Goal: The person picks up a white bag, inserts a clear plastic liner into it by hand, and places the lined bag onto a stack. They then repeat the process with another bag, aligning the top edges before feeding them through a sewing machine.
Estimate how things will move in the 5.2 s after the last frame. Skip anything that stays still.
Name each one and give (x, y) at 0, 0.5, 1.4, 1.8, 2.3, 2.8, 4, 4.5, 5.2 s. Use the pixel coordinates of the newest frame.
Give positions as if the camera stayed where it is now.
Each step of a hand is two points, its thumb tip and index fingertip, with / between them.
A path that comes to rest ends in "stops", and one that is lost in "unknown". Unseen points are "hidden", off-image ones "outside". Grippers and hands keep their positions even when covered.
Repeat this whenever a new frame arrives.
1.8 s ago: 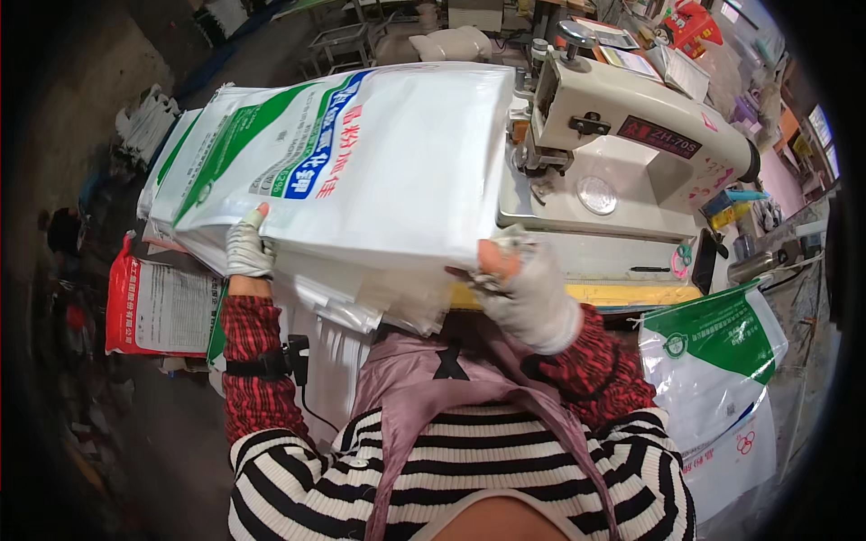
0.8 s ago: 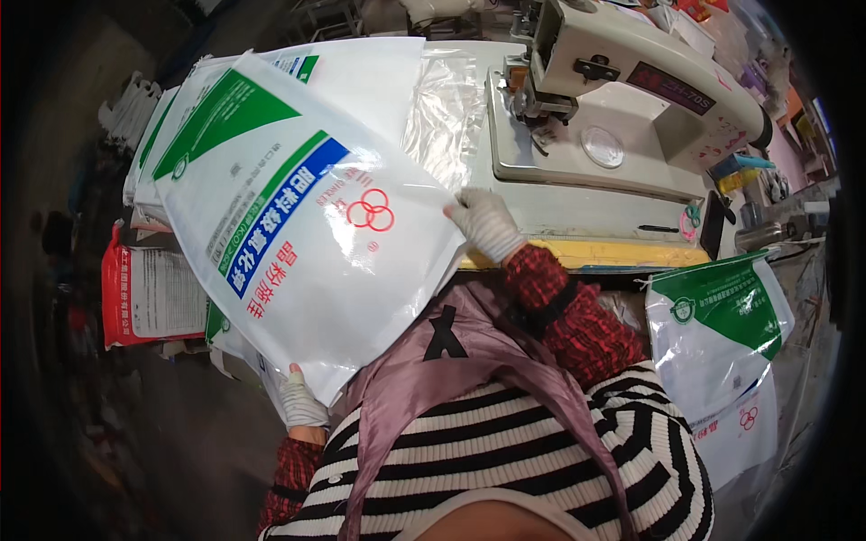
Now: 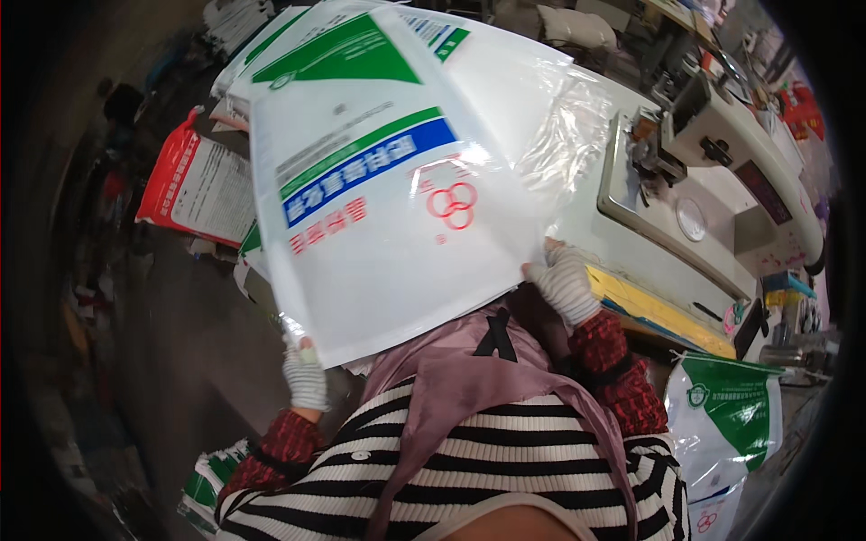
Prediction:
white printed woven bag: (379, 189) (277, 263) (318, 239) (328, 202) stops
white printed woven bag: (494, 81) (494, 81) (494, 81) (494, 81) (440, 76) (414, 72) (408, 116) (368, 136) (346, 146)
clear plastic liner: (568, 135) (568, 135) (568, 135) (561, 139) (558, 152) (530, 139) (483, 233) (437, 252) (367, 302)
left hand: (306, 338)/(306, 335) (287, 378)/(292, 385) (313, 267)/(309, 266) (550, 161)/(547, 135) (534, 143)/(528, 145) (468, 102)/(462, 107) (312, 251)/(315, 236) (412, 299)/(416, 260) (245, 242)/(260, 237)
right hand: (527, 268)/(536, 249) (347, 223)/(355, 224) (418, 272)/(416, 259) (486, 308)/(480, 300) (542, 149)/(543, 156) (561, 199)/(566, 193) (570, 146)/(576, 148) (502, 167)/(496, 166) (526, 227)/(527, 233)

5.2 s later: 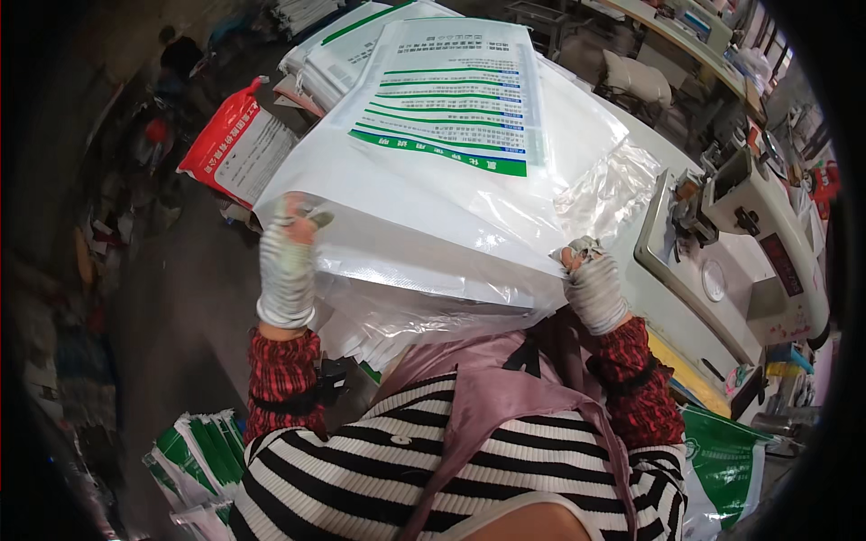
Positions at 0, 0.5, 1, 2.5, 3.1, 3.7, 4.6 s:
white printed woven bag: (426, 149) (461, 155) (538, 146) (552, 148) (546, 161) (559, 170) (555, 167)
clear plastic liner: (419, 298) (443, 303) (614, 269) (611, 220) (618, 231) (627, 244) (622, 244)
left hand: (311, 214)/(326, 213) (294, 163)/(308, 174) (673, 144)/(675, 139) (641, 260)/(641, 253) (579, 327)/(582, 318) (643, 360)/(644, 357) (621, 368)/(617, 358)
right hand: (571, 260)/(571, 266) (586, 281)/(581, 280) (623, 360)/(613, 338) (638, 279)/(654, 242) (624, 282)/(646, 253) (617, 278)/(622, 273) (641, 265)/(656, 243)

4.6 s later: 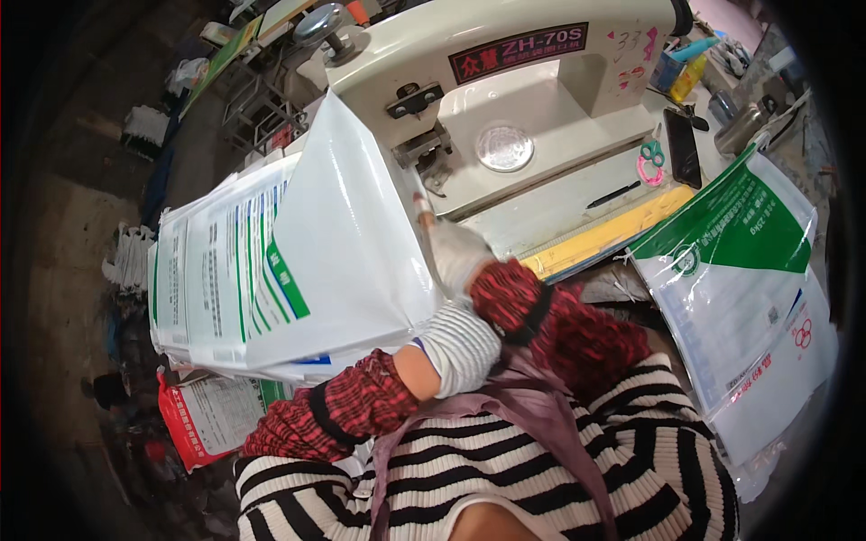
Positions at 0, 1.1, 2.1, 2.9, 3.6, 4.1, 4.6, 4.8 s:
white printed woven bag: (318, 243) (300, 233) (307, 245) (308, 252) (272, 249) (242, 293) (280, 273) (267, 285)
clear plastic liner: (406, 237) (405, 242) (406, 235) (406, 247) (376, 172) (305, 192) (371, 244) (353, 244)
left hand: (483, 354)/(476, 346) (402, 282)/(401, 278) (430, 272)/(416, 266) (465, 361)/(462, 348) (404, 212)/(389, 196) (319, 328)/(339, 310) (213, 354)/(221, 339) (268, 392)/(287, 360)
right hand: (431, 236)/(426, 198) (437, 307)/(432, 297) (448, 327)/(444, 306) (441, 304)/(450, 296) (415, 242)/(433, 248) (369, 244)/(359, 242) (382, 379)/(375, 378) (334, 433)/(306, 414)

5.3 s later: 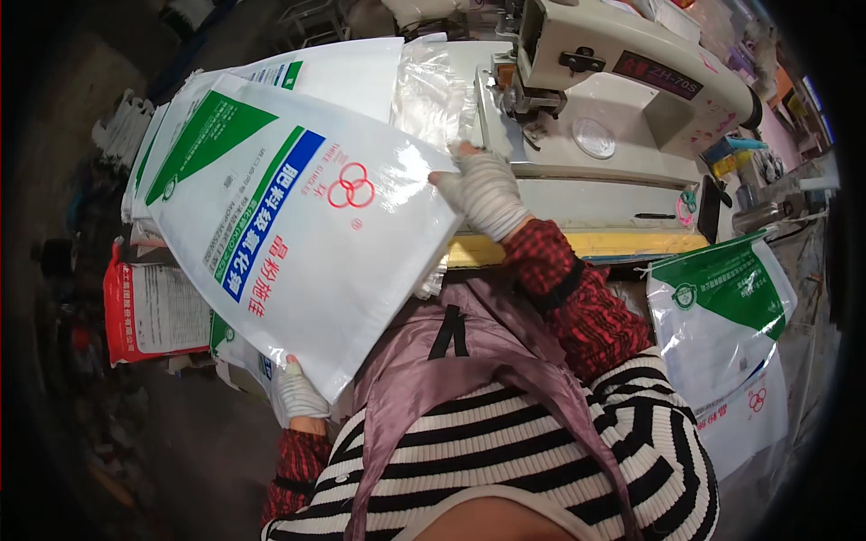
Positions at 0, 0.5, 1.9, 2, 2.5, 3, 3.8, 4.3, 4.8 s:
white printed woven bag: (304, 223) (300, 242) (230, 321) stops
white printed woven bag: (345, 74) (345, 74) (345, 74) (345, 74) (345, 74) (276, 123) (276, 151) (284, 168) (264, 178)
clear plastic liner: (433, 95) (433, 95) (433, 95) (433, 95) (425, 121) (415, 114) (433, 157) (393, 246) (365, 275)
left hand: (290, 350)/(300, 342) (310, 392)/(327, 386) (273, 209)/(268, 201) (306, 168)/(301, 158) (391, 127)/(395, 135) (376, 125)/(374, 131) (340, 176)/(330, 188) (246, 294)/(242, 287) (251, 348)/(244, 332)
right hand: (437, 177)/(452, 166) (457, 252)/(471, 229) (387, 320)/(374, 314) (393, 322)/(380, 316) (446, 141)/(442, 151) (415, 121)/(414, 129) (361, 234)/(353, 223) (487, 132)/(502, 124) (419, 159)/(422, 157)

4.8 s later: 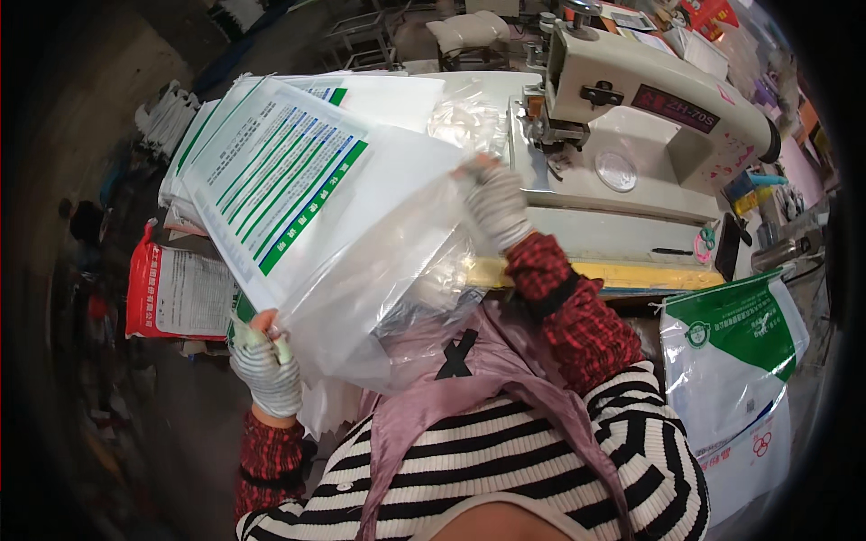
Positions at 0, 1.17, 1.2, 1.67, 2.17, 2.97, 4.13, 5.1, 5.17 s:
white printed woven bag: (304, 183) (282, 228) (281, 227) (301, 221) (414, 179) (410, 100) (419, 130) (436, 112) (423, 134)
clear plastic liner: (386, 277) (315, 360) (328, 360) (320, 356) (459, 219) (496, 189) (541, 157) (534, 140) (531, 159)
left hand: (271, 333)/(268, 317) (244, 356)/(239, 340) (233, 359)/(230, 340) (172, 346)/(178, 329) (385, 37)/(380, 35) (507, 126)/(503, 114) (543, 308)/(541, 304) (514, 259)/(508, 259) (515, 280)/(511, 279)
right hand: (447, 181)/(451, 179) (438, 256)/(430, 258) (443, 254)/(436, 256) (466, 265)/(453, 265) (491, 301)/(487, 288) (534, 239)/(531, 216) (540, 202)/(521, 210) (528, 201)/(536, 177) (527, 205)/(536, 178)

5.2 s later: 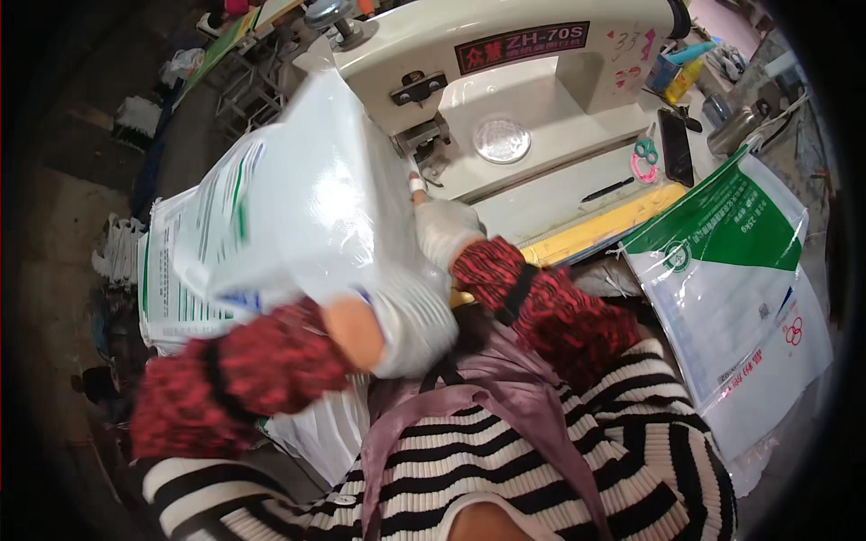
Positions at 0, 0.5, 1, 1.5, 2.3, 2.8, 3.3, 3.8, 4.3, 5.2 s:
white printed woven bag: (298, 203) (298, 200) (334, 262) (294, 228) (280, 220) (276, 217) (274, 225) (280, 231) (282, 231) (229, 228)
clear plastic liner: (390, 189) (374, 179) (402, 216) (382, 206) (369, 208) (366, 198) (359, 193) (370, 207) (383, 194) (304, 151)
left hand: (423, 327)/(424, 322) (439, 333)/(437, 318) (386, 253)/(402, 233) (408, 262)/(415, 273) (393, 281)/(385, 244) (363, 263)/(360, 228) (408, 251)/(397, 238) (436, 272)/(435, 262) (455, 304)/(447, 300) (398, 274)/(393, 275)
right hand: (423, 222)/(423, 186) (421, 218)/(420, 177) (436, 273)/(434, 223) (421, 246)/(422, 216) (427, 305)/(421, 291) (415, 306)/(414, 293) (415, 313)/(422, 290) (438, 239)/(432, 245) (423, 259)/(443, 246) (356, 227)/(358, 221)

